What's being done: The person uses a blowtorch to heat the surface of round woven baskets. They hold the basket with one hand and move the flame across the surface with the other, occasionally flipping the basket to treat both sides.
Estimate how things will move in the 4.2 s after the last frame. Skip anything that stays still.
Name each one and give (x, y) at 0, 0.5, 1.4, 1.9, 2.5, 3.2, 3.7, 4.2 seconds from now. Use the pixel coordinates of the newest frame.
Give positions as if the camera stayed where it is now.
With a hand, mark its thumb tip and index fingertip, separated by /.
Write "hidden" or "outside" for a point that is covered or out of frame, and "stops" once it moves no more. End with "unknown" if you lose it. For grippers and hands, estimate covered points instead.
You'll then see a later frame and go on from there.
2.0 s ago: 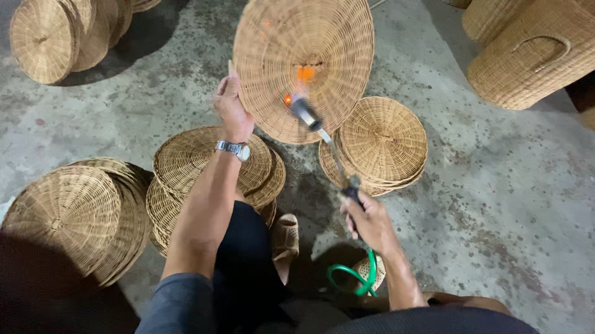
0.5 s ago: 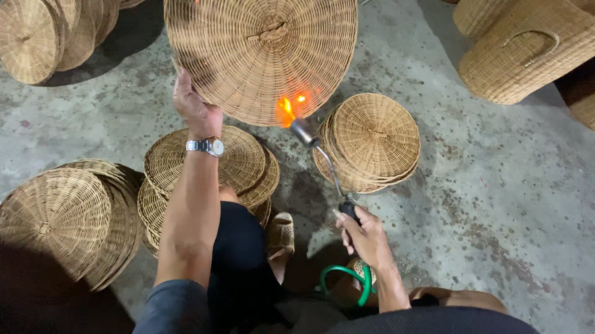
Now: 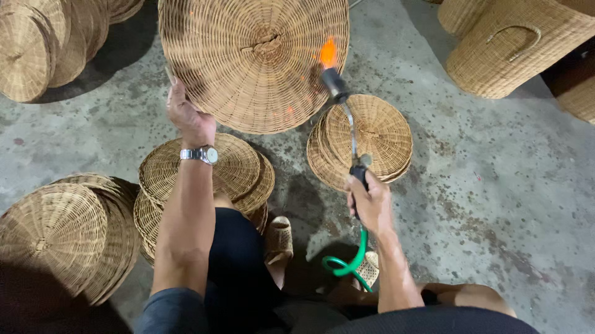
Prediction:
blowtorch with green hose: (354, 154) (367, 158) (390, 145) (396, 139) (381, 139) (393, 137) (384, 158) (401, 130)
round woven wicker lid: (258, 50) (253, 50) (267, 61) (274, 68) (282, 76) (286, 84) (284, 83) (292, 91)
left hand: (174, 81)/(184, 73) (169, 84)/(178, 69) (179, 82)/(187, 75) (186, 84)/(194, 82) (197, 86)/(205, 91) (207, 86)/(212, 88) (206, 82)/(211, 86) (217, 83)/(222, 96)
right hand: (350, 177)/(348, 187) (364, 184)/(365, 194) (386, 171)/(387, 184) (392, 163)/(391, 175) (382, 167)/(384, 179) (390, 161)/(394, 174) (385, 180)/(388, 194) (395, 150)/(396, 166)

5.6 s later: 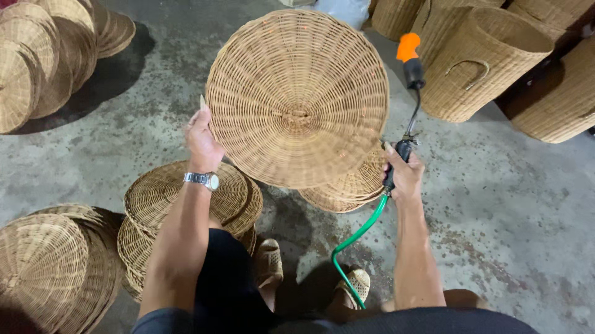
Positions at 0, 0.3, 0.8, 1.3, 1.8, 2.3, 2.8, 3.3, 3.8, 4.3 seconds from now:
blowtorch with green hose: (409, 130) (409, 120) (390, 110) (387, 111) (352, 170) (327, 184) (318, 179) (322, 178) (335, 181) (325, 165)
round woven wicker lid: (297, 102) (303, 96) (346, 163) (336, 182) (310, 141) (270, 85) (260, 79) (255, 78) (246, 73) (255, 76)
left hand: (204, 109)/(212, 106) (206, 106)/(216, 99) (284, 139)/(276, 110) (292, 156)/(292, 158) (260, 125)/(262, 133) (209, 104)/(217, 103) (196, 106)/(204, 102) (193, 105)/(200, 103) (183, 105)/(185, 98) (186, 106)/(191, 102)
right hand: (389, 148)/(390, 150) (385, 144)/(385, 142) (384, 146)/(399, 135) (378, 153)/(393, 137) (360, 189)/(361, 201) (336, 206)/(338, 220) (327, 202)/(328, 212) (328, 201)/(330, 210) (339, 206)/(339, 219) (330, 185)/(332, 199)

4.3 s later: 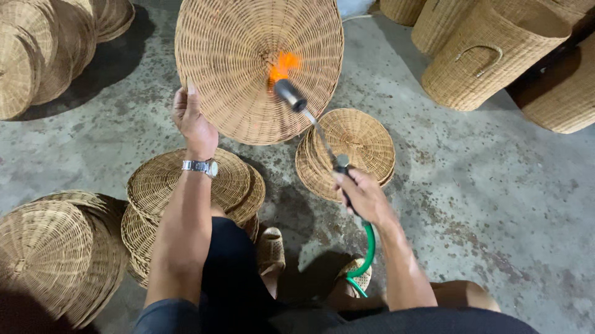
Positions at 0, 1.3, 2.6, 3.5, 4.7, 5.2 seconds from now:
blowtorch with green hose: (332, 155) (386, 161) (378, 160) (386, 126) (322, 152) (351, 145)
round woven wicker lid: (261, 61) (273, 72) (285, 94) (295, 111) (270, 62) (255, 57)
left hand: (190, 92)/(195, 88) (195, 91)/(197, 87) (216, 92)/(221, 94) (238, 99)/(243, 99) (211, 88)/(212, 76) (198, 87)/(198, 74)
right hand: (336, 176)/(338, 191) (392, 179)/(385, 195) (386, 175)/(385, 193) (388, 145)/(381, 159) (333, 173)/(337, 188) (356, 163)/(355, 180)

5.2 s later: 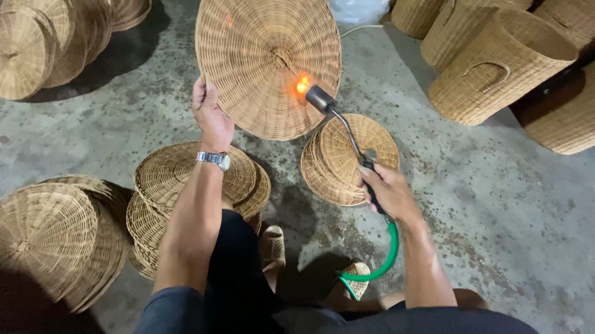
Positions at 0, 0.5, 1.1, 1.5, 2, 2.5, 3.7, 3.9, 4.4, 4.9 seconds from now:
blowtorch with green hose: (358, 150) (395, 160) (378, 160) (474, 173) (459, 182) (431, 161) (341, 170) (337, 162) (355, 184) (329, 164)
round woven wicker lid: (271, 58) (283, 68) (320, 99) (361, 106) (359, 156) stops
round woven wicker lid with dark ring: (195, 180) (195, 180) (195, 180) (195, 180) (195, 180) (186, 178) (282, 72) (291, 63) (284, 62) (297, 67)
left hand: (210, 84)/(211, 72) (213, 84)/(215, 73) (254, 98)/(260, 92) (301, 123)/(301, 115) (233, 159)/(228, 159) (158, 199)/(140, 197) (209, 72)/(206, 66) (219, 76)/(212, 62) (186, 74)/(182, 56) (195, 79)/(188, 59)
right hand: (362, 168)/(360, 185) (396, 176)/(396, 193) (384, 180)/(382, 193) (469, 192)/(460, 202) (452, 203)/(448, 211) (428, 184)/(427, 194) (344, 194)/(346, 201) (338, 191)/(339, 200) (360, 212)/(357, 219) (333, 197)/(337, 205)

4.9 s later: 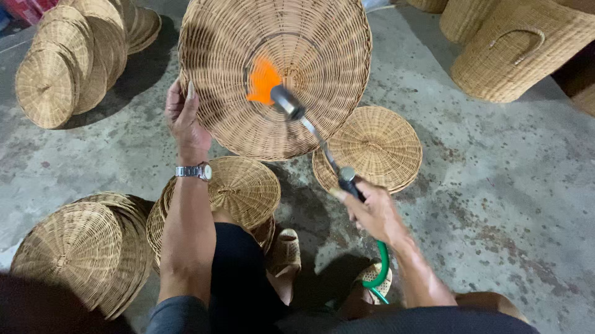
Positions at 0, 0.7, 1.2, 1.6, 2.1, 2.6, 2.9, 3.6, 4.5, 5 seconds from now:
blowtorch with green hose: (333, 163) (367, 143) (382, 124) (397, 131) (408, 143) (376, 148) (390, 162) (358, 194) (316, 168) (330, 191)
round woven wicker lid with dark ring: (277, 71) (285, 86) (283, 92) (279, 92) (262, 83) (264, 76) (250, 70) (242, 64) (254, 73) (246, 68)
left hand: (191, 93)/(184, 75) (204, 95)/(199, 78) (205, 98)/(202, 80) (203, 99)/(198, 82) (182, 100)/(177, 81) (188, 99)/(181, 81) (176, 98)/(168, 80) (175, 98)/(167, 79) (198, 99)/(191, 80) (189, 93)/(185, 82)
right hand: (339, 197)/(345, 205) (363, 174)/(368, 184) (376, 155)/(381, 168) (391, 161)/(392, 173) (406, 172)/(405, 181) (376, 179)/(377, 187) (386, 191)/(386, 200) (363, 223)/(366, 232) (317, 201)/(324, 210) (341, 223)/(336, 223)

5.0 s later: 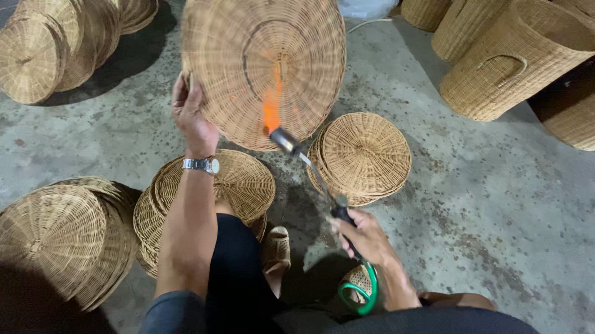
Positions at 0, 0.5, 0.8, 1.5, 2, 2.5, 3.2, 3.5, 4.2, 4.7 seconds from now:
blowtorch with green hose: (327, 193) (384, 149) (426, 111) (425, 85) (394, 108) (435, 132) (347, 178) (333, 193) (338, 178) (369, 177)
round woven wicker lid with dark ring: (267, 63) (268, 66) (288, 81) (334, 118) (362, 172) (320, 169) (310, 122) (303, 93) (285, 73) (278, 74)
left hand: (195, 83)/(191, 71) (191, 90)/(184, 72) (203, 94)/(201, 76) (257, 100)/(240, 73) (377, 156)/(380, 136) (327, 130)/(325, 130) (267, 104)/(269, 106) (252, 97)/(256, 96) (214, 89)/(217, 81) (203, 89)/(206, 82)
right hand: (335, 224)/(330, 224) (382, 178)/(380, 186) (402, 140)/(408, 146) (395, 122)/(411, 119) (401, 149)/(409, 131) (422, 154)/(423, 167) (351, 199)/(352, 212) (338, 213)/(342, 226) (341, 200)/(341, 211) (367, 195)/(362, 207)

